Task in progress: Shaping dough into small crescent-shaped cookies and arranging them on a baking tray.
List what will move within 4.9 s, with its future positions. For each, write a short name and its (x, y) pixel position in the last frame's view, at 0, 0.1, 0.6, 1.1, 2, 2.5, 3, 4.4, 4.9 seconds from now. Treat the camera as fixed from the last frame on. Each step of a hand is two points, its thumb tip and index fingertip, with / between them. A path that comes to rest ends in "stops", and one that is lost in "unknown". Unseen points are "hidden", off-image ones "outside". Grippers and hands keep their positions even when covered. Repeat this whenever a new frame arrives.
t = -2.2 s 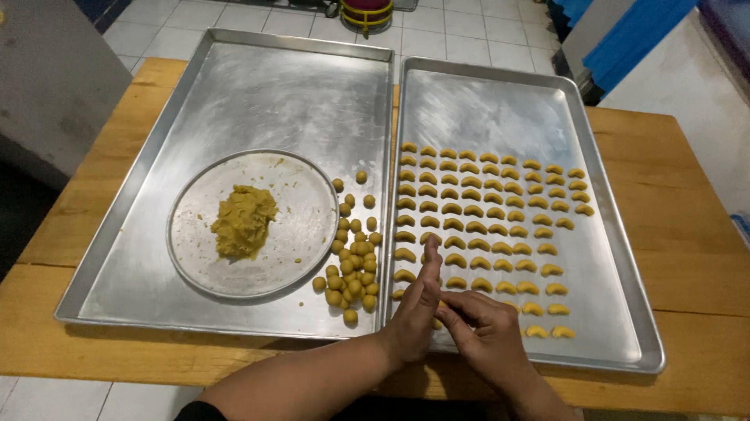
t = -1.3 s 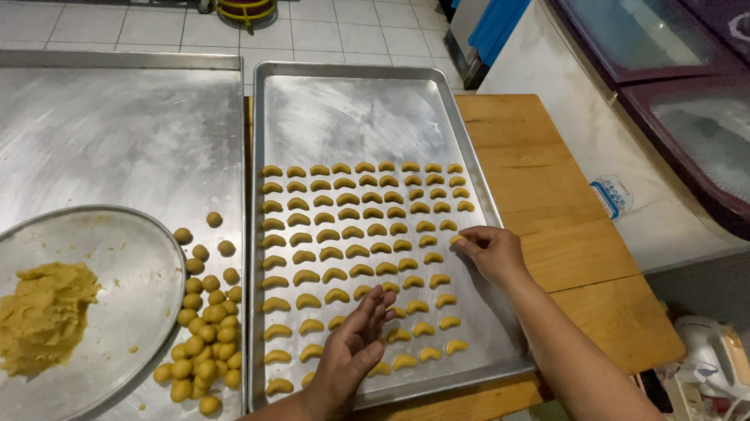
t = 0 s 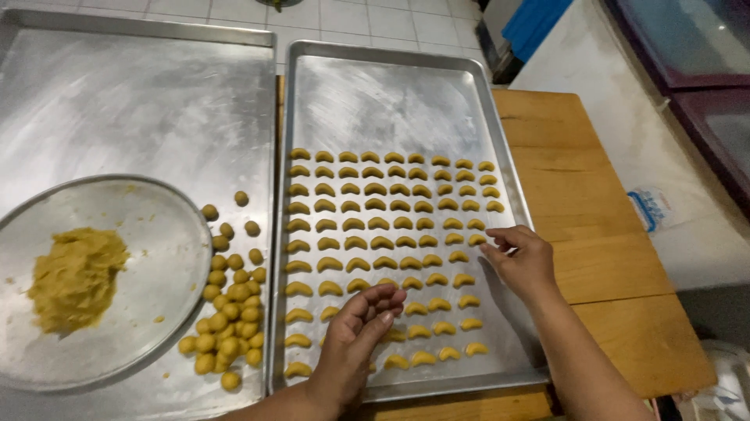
round metal plate: (89, 282) (89, 282) (89, 282) (89, 282) (89, 282) (89, 282) (89, 282) (92, 280) (8, 308)
small yellow dough ball: hidden hidden hidden hidden hidden hidden hidden (23, 354) (0, 362)
left hand: (388, 314)/(393, 289) (365, 305)/(368, 275) (142, 242)/(153, 223) (157, 240)/(177, 225) (119, 273)/(177, 253) (120, 287)/(259, 240) (158, 285)/(288, 254) outside/(56, 268) outside/(34, 279)
right hand: (483, 245)/(486, 232) (479, 245)/(474, 237) (275, 324)/(260, 314) (244, 301)/(230, 297) outside/(100, 346) (199, 302)/(222, 227) (212, 334)/(239, 217) (180, 235)/(199, 233) (170, 339)/(159, 307)

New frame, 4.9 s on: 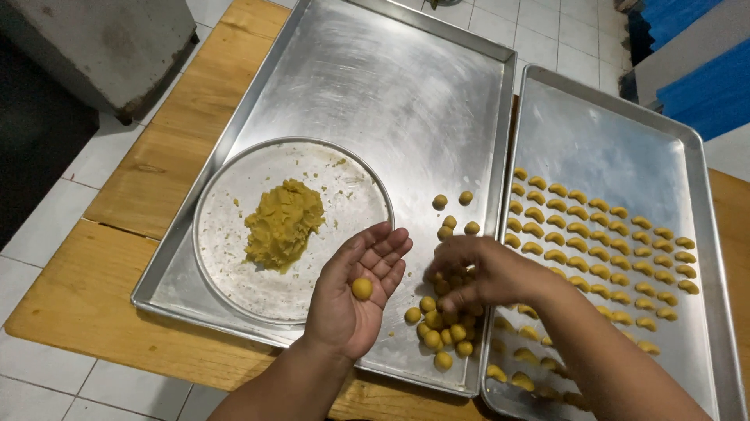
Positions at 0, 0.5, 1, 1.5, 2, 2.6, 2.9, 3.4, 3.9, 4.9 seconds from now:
small yellow dough ball: (362, 288) (382, 287) (387, 290) (392, 290) (385, 287) (395, 289) (397, 290) (414, 302) hidden hidden
left hand: (360, 241)/(386, 228) (380, 242)/(410, 230) (369, 237)/(420, 230) (378, 239)/(423, 232) (371, 237)/(414, 229) (382, 240)/(422, 232) (384, 241)/(426, 232) (381, 247)/(439, 238) (324, 245)/(367, 207) (239, 229)/(247, 206)
right hand: (443, 310)/(429, 278) (447, 284)/(438, 274) (442, 306)/(439, 286) (450, 305)/(446, 294) (448, 290)/(449, 283) (468, 277)/(451, 254) (480, 273)/(467, 252) (457, 304)/(456, 286) (481, 284)/(460, 267) (318, 236)/(277, 199)

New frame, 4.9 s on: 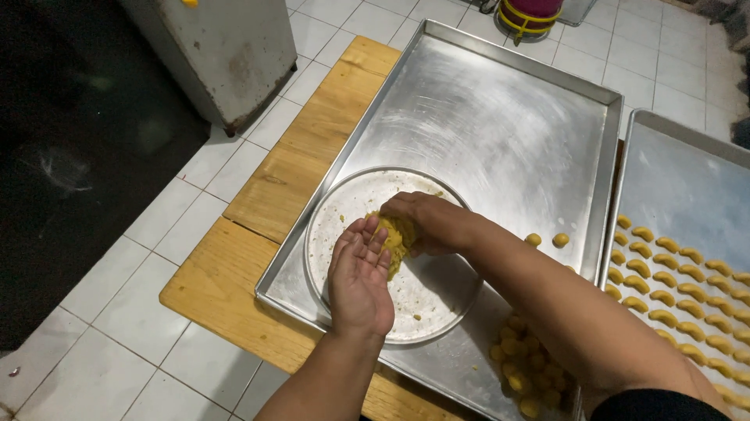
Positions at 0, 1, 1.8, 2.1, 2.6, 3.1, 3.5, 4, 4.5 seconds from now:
large lump of yellow dough: (394, 237) (394, 269) (420, 305) (425, 296) (431, 284) (441, 289) (418, 291) (431, 284) (433, 284)
left hand: (356, 240)/(363, 220) (337, 251)/(338, 226) (337, 252)/(338, 227) (333, 251)/(335, 227) (336, 252)/(338, 226) (336, 249)/(338, 224) (343, 252)/(339, 224) (356, 254)/(344, 223) (429, 285)/(424, 249)
right hand: (413, 256)/(381, 217) (394, 288)/(381, 253) (387, 274)/(373, 269) (384, 318)/(395, 314) (427, 306)/(425, 273) (446, 309)/(428, 240) (398, 307)/(404, 279) (450, 293)/(437, 259) (455, 290)/(443, 280)

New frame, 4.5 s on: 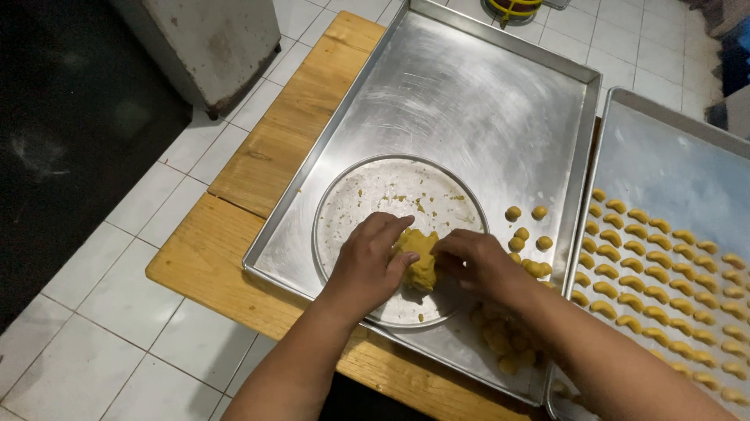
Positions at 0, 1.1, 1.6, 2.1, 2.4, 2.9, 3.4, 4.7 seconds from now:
left hand: (414, 256)/(409, 222) (479, 211)/(506, 218) (457, 291)/(483, 241) (445, 223)/(532, 230) (452, 231)/(529, 234) (475, 239)/(563, 258) (464, 231)/(529, 237) (385, 193)/(437, 160)
right hand: (439, 263)/(428, 253) (478, 268)/(470, 260) (487, 304)/(475, 210) (479, 342)/(505, 249) (475, 350)/(496, 278) (513, 320)/(551, 241) (487, 366)/(487, 257) (461, 278)/(449, 262)

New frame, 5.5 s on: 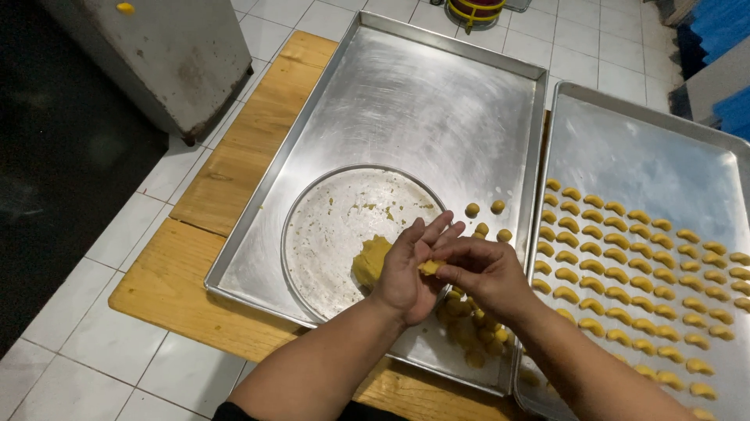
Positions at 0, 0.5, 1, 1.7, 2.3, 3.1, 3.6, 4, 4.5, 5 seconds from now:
small yellow dough piece: (429, 268) (431, 262) (392, 247) (440, 279) hidden hidden hidden hidden hidden hidden
left hand: (417, 221)/(444, 211) (416, 215)/(449, 215) (374, 200)/(408, 187) (382, 221)/(458, 206) (449, 293)/(482, 239) (457, 283)/(526, 273) (446, 310)/(492, 251) (454, 244)/(536, 263) (432, 236)/(498, 244) (337, 194)/(387, 165)
right hand: (434, 272)/(434, 256) (436, 269)/(431, 239) (450, 244)/(460, 217) (490, 245)/(480, 200) (466, 352)/(474, 256) (473, 317)/(514, 229) (461, 357)/(504, 263) (472, 312)/(511, 229) (490, 326)/(469, 302) (494, 315)/(491, 294)

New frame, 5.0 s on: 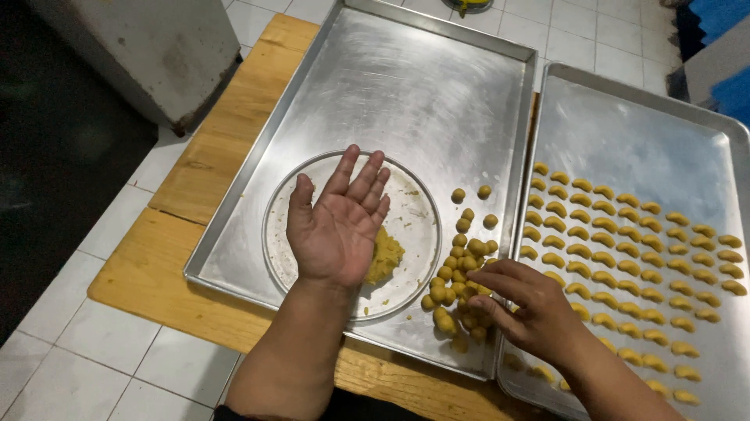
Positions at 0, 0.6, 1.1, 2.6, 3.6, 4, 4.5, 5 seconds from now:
small yellow dough piece: hidden hidden (425, 232) hidden hidden hidden (465, 308) hidden
left hand: (305, 177)/(361, 148) (320, 174)/(364, 160) (355, 179)/(386, 172) (401, 227)/(481, 232) (418, 239)/(498, 274) (420, 234)/(504, 257) (407, 226)/(496, 247) (385, 215)/(453, 215)
right hand: (472, 301)/(469, 279) (395, 255)/(375, 241) (419, 245)/(415, 234) (412, 372)/(408, 271) (449, 339)/(478, 247) (433, 360)/(452, 265) (476, 317)/(472, 236) (481, 313)/(465, 301)

